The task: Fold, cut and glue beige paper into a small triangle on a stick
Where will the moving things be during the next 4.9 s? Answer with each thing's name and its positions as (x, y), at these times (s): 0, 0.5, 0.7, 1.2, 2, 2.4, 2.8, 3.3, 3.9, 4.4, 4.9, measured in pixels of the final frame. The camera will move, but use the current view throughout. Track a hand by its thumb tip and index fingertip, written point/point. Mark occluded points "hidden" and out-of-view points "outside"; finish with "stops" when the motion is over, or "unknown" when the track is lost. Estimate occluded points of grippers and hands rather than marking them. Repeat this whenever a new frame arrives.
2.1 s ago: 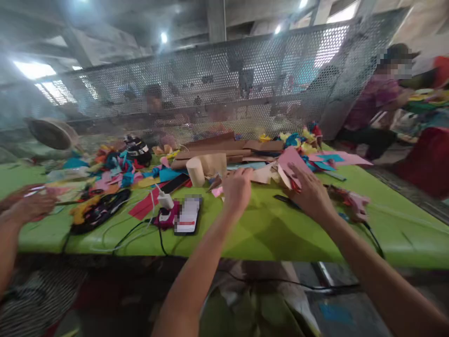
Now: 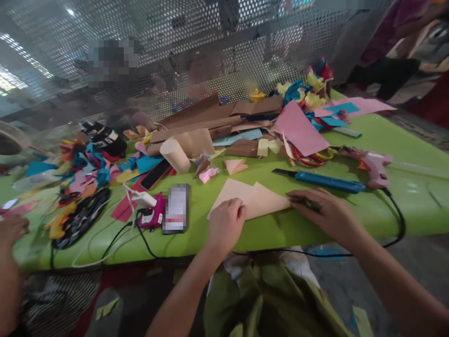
left hand: (241, 208)/(242, 214) (236, 207)/(238, 211) (236, 208)/(237, 210) (236, 208)/(236, 211) (238, 203)/(238, 207) (239, 202)/(238, 206) (237, 205)/(237, 208) (237, 208)/(247, 196) (270, 239)/(273, 209) (270, 237)/(268, 213) (259, 246)/(258, 215)
right hand: (293, 201)/(286, 198) (289, 202)/(285, 196) (289, 201)/(284, 195) (290, 199)/(286, 194) (292, 194)/(288, 190) (291, 192)/(288, 190) (294, 192)/(287, 189) (303, 204)/(278, 200) (298, 201)/(279, 199) (284, 222)/(268, 207) (290, 233)/(275, 208)

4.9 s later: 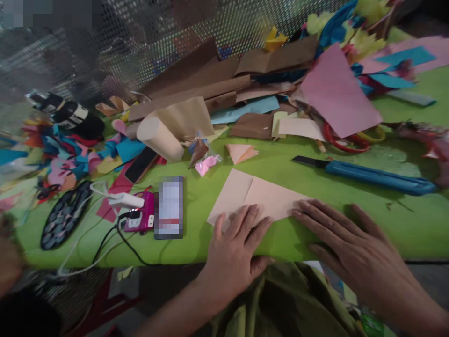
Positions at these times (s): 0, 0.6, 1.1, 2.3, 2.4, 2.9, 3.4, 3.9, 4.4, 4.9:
beige paper sheet: (256, 198) (253, 201) (268, 208) (278, 215) (280, 219) (266, 223) (268, 228) (256, 215) (257, 212) (257, 211)
left hand: (270, 257)/(269, 219) (268, 281)/(256, 231) (258, 261)/(252, 222) (246, 242)/(259, 223) (236, 229)/(250, 214) (260, 272)/(257, 231) (242, 260)/(249, 232) (252, 260)/(249, 235) (238, 230)/(239, 238) (237, 226)/(236, 234)
right hand: (310, 243)/(293, 212) (309, 242)/(291, 213) (322, 262)/(303, 247) (305, 250)/(290, 220) (300, 262)/(289, 230) (304, 259)/(289, 220) (319, 252)/(295, 232) (311, 232)/(300, 231) (301, 219)/(310, 228) (298, 219)/(296, 208)

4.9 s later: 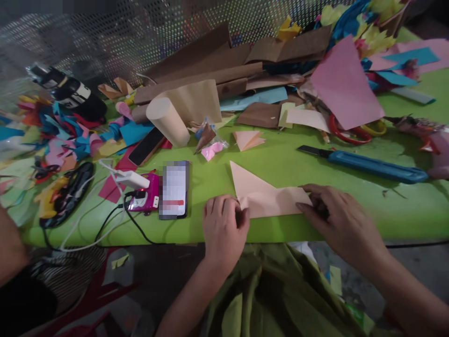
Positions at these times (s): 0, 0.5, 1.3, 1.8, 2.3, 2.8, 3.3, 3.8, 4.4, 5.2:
beige paper sheet: (261, 195) (259, 191) (260, 192) (261, 195) (259, 195) (273, 215) (270, 212) (257, 195) (252, 186) (250, 187)
blue utility knife: (366, 165) (366, 165) (366, 165) (366, 165) (366, 165) (366, 165) (366, 165) (366, 165) (353, 159) (358, 213)
left hand: (241, 208)/(240, 215) (277, 237)/(286, 213) (268, 240)/(275, 213) (249, 240)/(254, 213) (253, 226)/(249, 186) (257, 232)/(261, 209) (259, 240)/(261, 210) (245, 216)/(252, 204) (288, 244)/(287, 204) (284, 243)/(283, 200)
right hand: (301, 202)/(299, 193) (301, 201)/(296, 182) (319, 230)/(304, 219) (307, 218)/(301, 215) (301, 208)/(289, 204) (325, 228)/(312, 229) (322, 223)/(305, 219) (310, 201)/(303, 193) (362, 175)/(356, 157) (370, 224)/(352, 202)

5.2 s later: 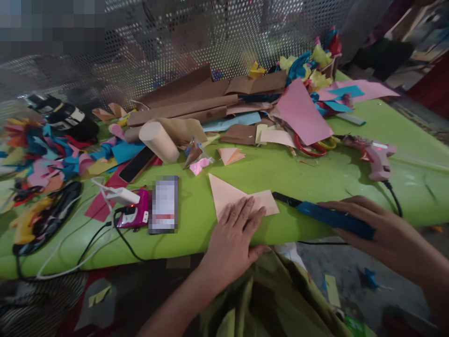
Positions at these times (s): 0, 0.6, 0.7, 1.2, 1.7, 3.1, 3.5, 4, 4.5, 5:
beige paper sheet: (235, 198) (235, 197) (236, 198) (236, 196) (237, 197) (244, 200) (244, 201) (244, 204) stops
blue utility knife: (326, 215) (331, 224) (331, 224) (333, 227) (324, 233) (302, 241) (294, 244) (289, 244) (286, 247) (284, 251)
left hand: (269, 249)/(264, 208) (270, 248)/(266, 209) (270, 247)/(266, 209) (270, 247)/(266, 209) (271, 248)/(267, 209) (242, 216)/(263, 206) (245, 217)/(264, 205) (245, 211)/(260, 203) (247, 213)/(261, 202) (247, 215)/(260, 198)
right hand: (334, 223)/(319, 205) (335, 230)/(316, 214) (338, 231)/(317, 215) (339, 235)/(318, 217) (331, 242)/(311, 222) (307, 252)/(290, 230) (298, 254)/(282, 233) (296, 255)/(280, 233) (292, 258)/(276, 236) (289, 263)/(272, 240)

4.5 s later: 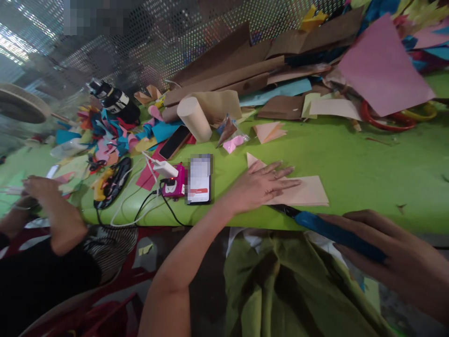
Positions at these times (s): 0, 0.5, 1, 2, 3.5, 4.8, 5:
beige paper sheet: (281, 187) (280, 187) (281, 188) (273, 185) (286, 201) (290, 200) (290, 200)
blue utility knife: (331, 232) (328, 236) (353, 245) (418, 248) (324, 236) (343, 241) (403, 184)
beige paper strip: hidden hidden hidden (295, 193) (301, 184) (301, 182) (302, 171)
left hand: (284, 193)/(302, 183) (284, 195)/(302, 178) (286, 195)/(293, 169) (281, 189)/(280, 184) (283, 179)/(282, 179) (283, 177)/(282, 178) (282, 171)/(280, 173)
right hand: (339, 244)/(319, 219) (334, 249)/(314, 223) (363, 257)/(343, 230) (424, 269)/(405, 234) (329, 245)/(313, 221) (353, 249)/(330, 222) (401, 199)/(394, 170)

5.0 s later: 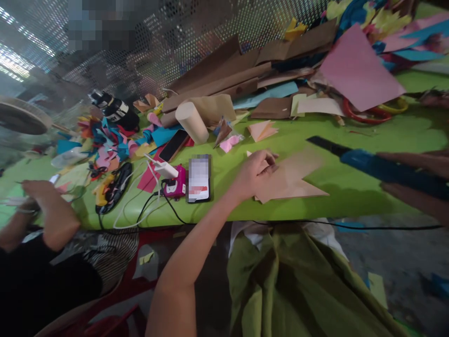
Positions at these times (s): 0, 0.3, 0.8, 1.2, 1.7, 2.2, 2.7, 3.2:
beige paper sheet: (284, 189) (284, 189) (263, 176) (261, 176) (273, 119) (248, 109) (245, 105) (282, 143)
blue utility knife: (382, 168) (364, 142) (377, 146) (377, 146) hidden hidden hidden hidden
beige paper strip: (296, 167) (268, 143) (251, 121) (257, 118) (250, 129) stops
left hand: (275, 165)/(274, 167) (256, 141)/(252, 143) (239, 120)/(237, 120) (255, 118)/(256, 100) (236, 100)/(242, 101) (246, 114)/(245, 118) (245, 114)/(244, 118) (262, 119)/(255, 106)
right hand: (382, 183)/(375, 158) (363, 151)/(360, 140) (284, 184)/(286, 179) (286, 183)/(282, 173) (298, 130)/(303, 133) (295, 103)/(294, 107) (289, 106)/(294, 126) (301, 122)/(315, 130)

